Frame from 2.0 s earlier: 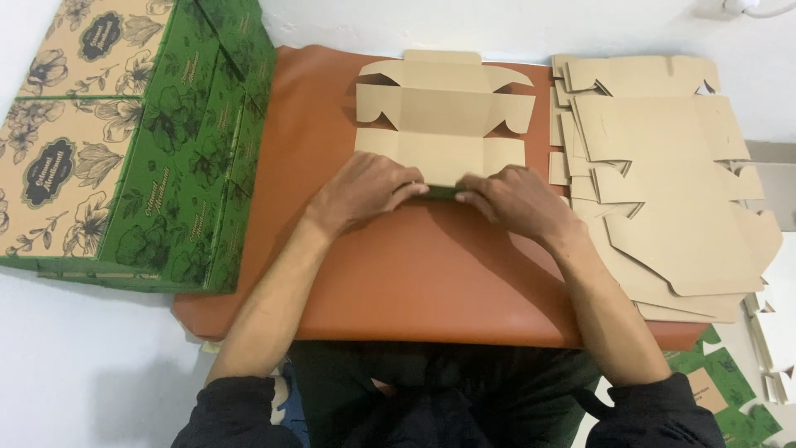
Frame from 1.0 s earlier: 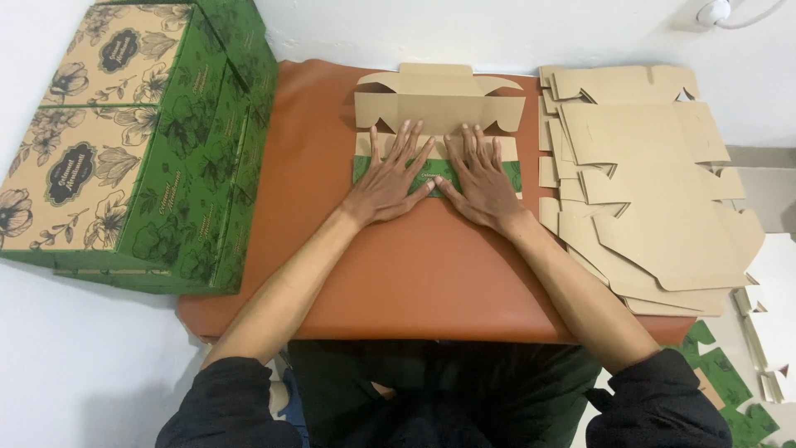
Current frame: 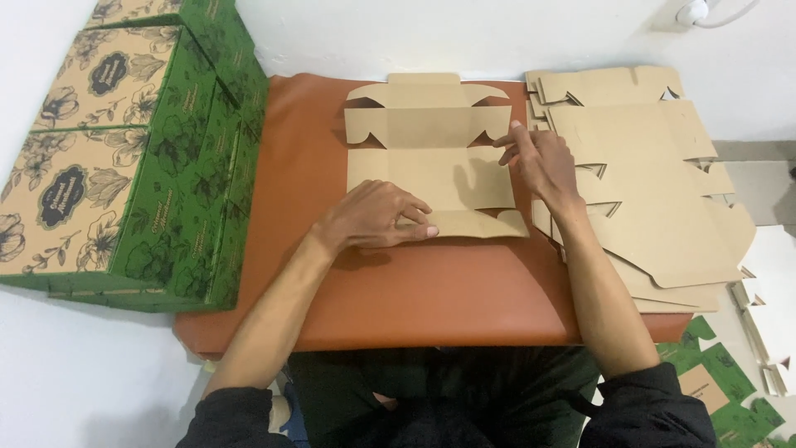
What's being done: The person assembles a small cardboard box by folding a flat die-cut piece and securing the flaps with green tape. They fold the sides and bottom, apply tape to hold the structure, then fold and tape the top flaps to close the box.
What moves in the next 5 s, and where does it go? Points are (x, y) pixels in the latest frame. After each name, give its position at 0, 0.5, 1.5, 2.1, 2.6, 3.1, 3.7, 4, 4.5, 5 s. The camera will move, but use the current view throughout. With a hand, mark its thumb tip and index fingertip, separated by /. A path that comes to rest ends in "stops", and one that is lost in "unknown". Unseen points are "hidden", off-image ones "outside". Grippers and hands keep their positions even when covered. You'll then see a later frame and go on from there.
left hand: (433, 231)/(424, 229) (434, 251)/(446, 201) (432, 247)/(424, 168) (423, 204)/(422, 162) (377, 152)/(378, 139) (374, 166)/(378, 128) (396, 175)/(401, 154) (386, 161)/(390, 158) (389, 176)/(385, 177) (390, 208)/(380, 207)
right hand: (514, 122)/(496, 143) (476, 152)/(486, 146) (447, 182)/(442, 158) (440, 190)/(434, 165) (437, 196)/(435, 165) (436, 197)/(434, 160) (436, 195)/(418, 183) stops

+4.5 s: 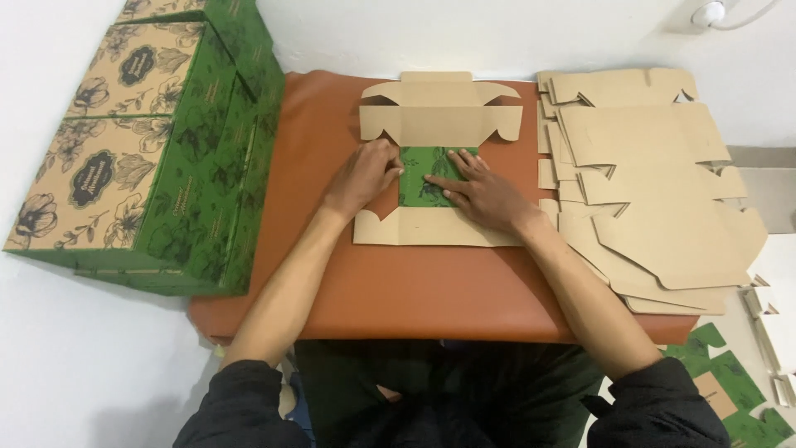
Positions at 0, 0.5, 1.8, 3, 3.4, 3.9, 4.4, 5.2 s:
green and tan floral cardboard box: (439, 167) (440, 166) (427, 167) (454, 145) stops
left hand: (399, 172)/(396, 172) (399, 202)/(389, 201) (365, 154)/(363, 162) (362, 198)/(401, 160) (417, 179)/(410, 171) (428, 176)/(428, 157) (433, 181)/(431, 164) (438, 185)/(435, 162)
right hand: (444, 192)/(426, 181) (445, 192)/(426, 180) (544, 131)/(527, 127) (458, 165)/(458, 162) (448, 167)/(446, 164) (447, 170)/(446, 166) stops

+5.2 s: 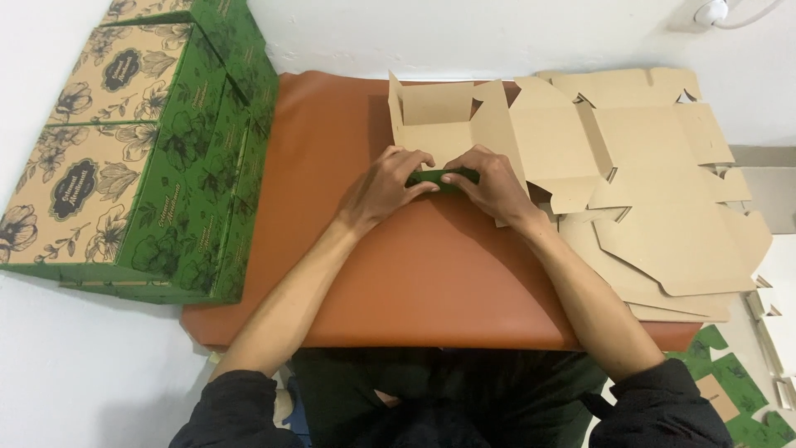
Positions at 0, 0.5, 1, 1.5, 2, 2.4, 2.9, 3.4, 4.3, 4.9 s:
green and tan floral cardboard box: (450, 142) (449, 141) (445, 135) (441, 133) (441, 134) (439, 134) (438, 133) (436, 133) (429, 142) (428, 154)
left hand: (434, 190)/(431, 166) (430, 179)/(431, 157) (422, 173)/(423, 152) (426, 177)/(427, 152) (427, 179)/(425, 152) (427, 179)/(426, 154) (427, 179)/(426, 156) (427, 180)/(425, 156) (432, 174)/(427, 163) (387, 187)/(403, 174)
right hand: (447, 178)/(445, 171) (516, 169)/(489, 152) (522, 187)/(510, 177) (470, 162)/(479, 155) (468, 169)/(479, 158) (462, 169)/(465, 165) (458, 172)/(466, 168) (452, 177)/(459, 165) (458, 159)/(473, 166) (492, 153)/(466, 147)

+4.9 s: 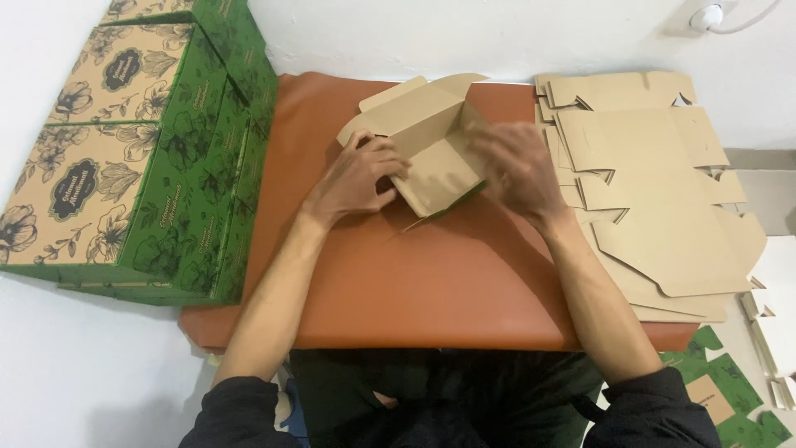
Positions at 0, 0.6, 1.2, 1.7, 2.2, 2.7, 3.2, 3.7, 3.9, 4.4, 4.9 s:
green and tan floral cardboard box: (429, 156) (428, 141) (425, 138) (430, 137) stops
left hand: (387, 188)/(404, 175) (415, 186)/(407, 180) (418, 155)/(421, 143) (377, 179)/(396, 190) (390, 185)/(397, 189) (413, 163)/(405, 162) (403, 159)/(408, 147) (422, 164)/(423, 159) (423, 171)/(421, 164) (427, 174)/(430, 167) (417, 168)/(418, 171)
right hand: (492, 154)/(467, 148) (452, 172)/(468, 171) (450, 169)/(457, 160) (444, 170)/(455, 163) (441, 170)/(454, 161) (442, 173)/(453, 161) (444, 173)/(453, 161) (443, 175)/(452, 163) (441, 176)/(450, 163) (437, 172)/(443, 158) (456, 158)/(453, 146)

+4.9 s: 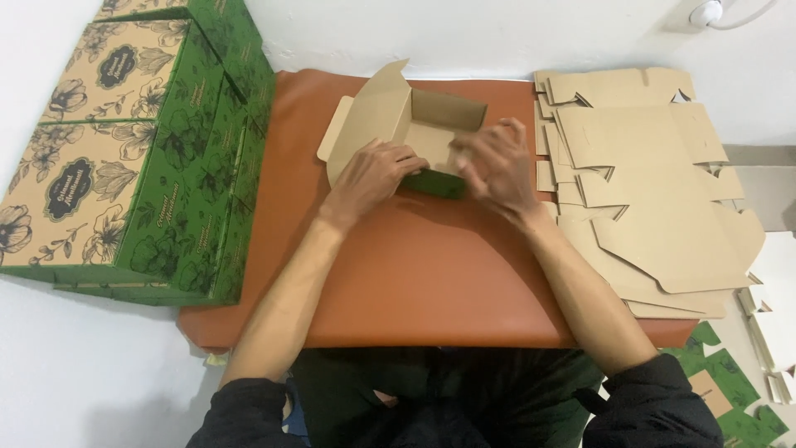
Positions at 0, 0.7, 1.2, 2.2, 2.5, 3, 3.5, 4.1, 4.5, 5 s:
green and tan floral cardboard box: (429, 139) (432, 162) (431, 161) (454, 153) (441, 155) (445, 162) (444, 162) (440, 158) stops
left hand: (416, 167)/(416, 169) (366, 160)/(389, 154) (362, 129)/(359, 112) (379, 138)/(386, 98) (376, 139)/(386, 93) (393, 157)/(405, 117) (396, 169)/(406, 124) (413, 169)/(436, 150) (417, 174)/(433, 161) (421, 193)/(432, 167)
right hand: (455, 157)/(452, 144) (482, 154)/(447, 143) (493, 127)/(497, 101) (504, 127)/(510, 115) (508, 137)/(509, 90) (498, 151)/(484, 120) (496, 175)/(478, 129) (464, 166)/(455, 149) (460, 176)/(454, 166) (454, 185)/(452, 170)

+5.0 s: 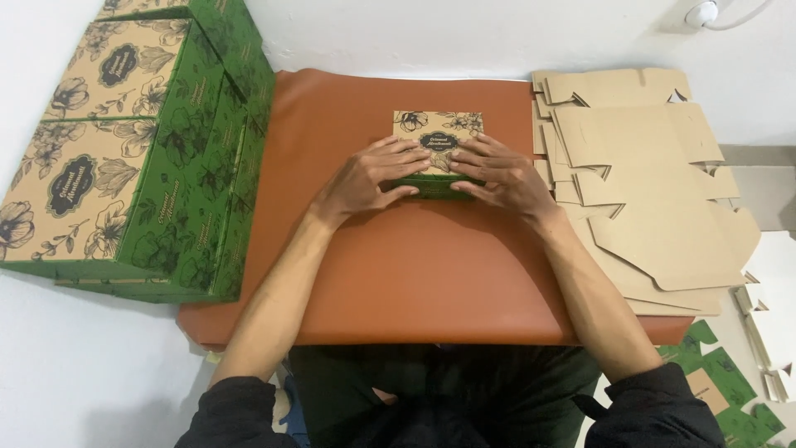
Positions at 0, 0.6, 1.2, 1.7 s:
green and tan floral cardboard box: (438, 153) (436, 153) (389, 83) hidden
left hand: (419, 191)/(431, 165) (421, 192)/(428, 154) (402, 136)/(359, 69) outside
right hand: (453, 183)/(451, 169) (453, 181)/(451, 173) (469, 151)/(483, 114) (447, 178)/(444, 148)

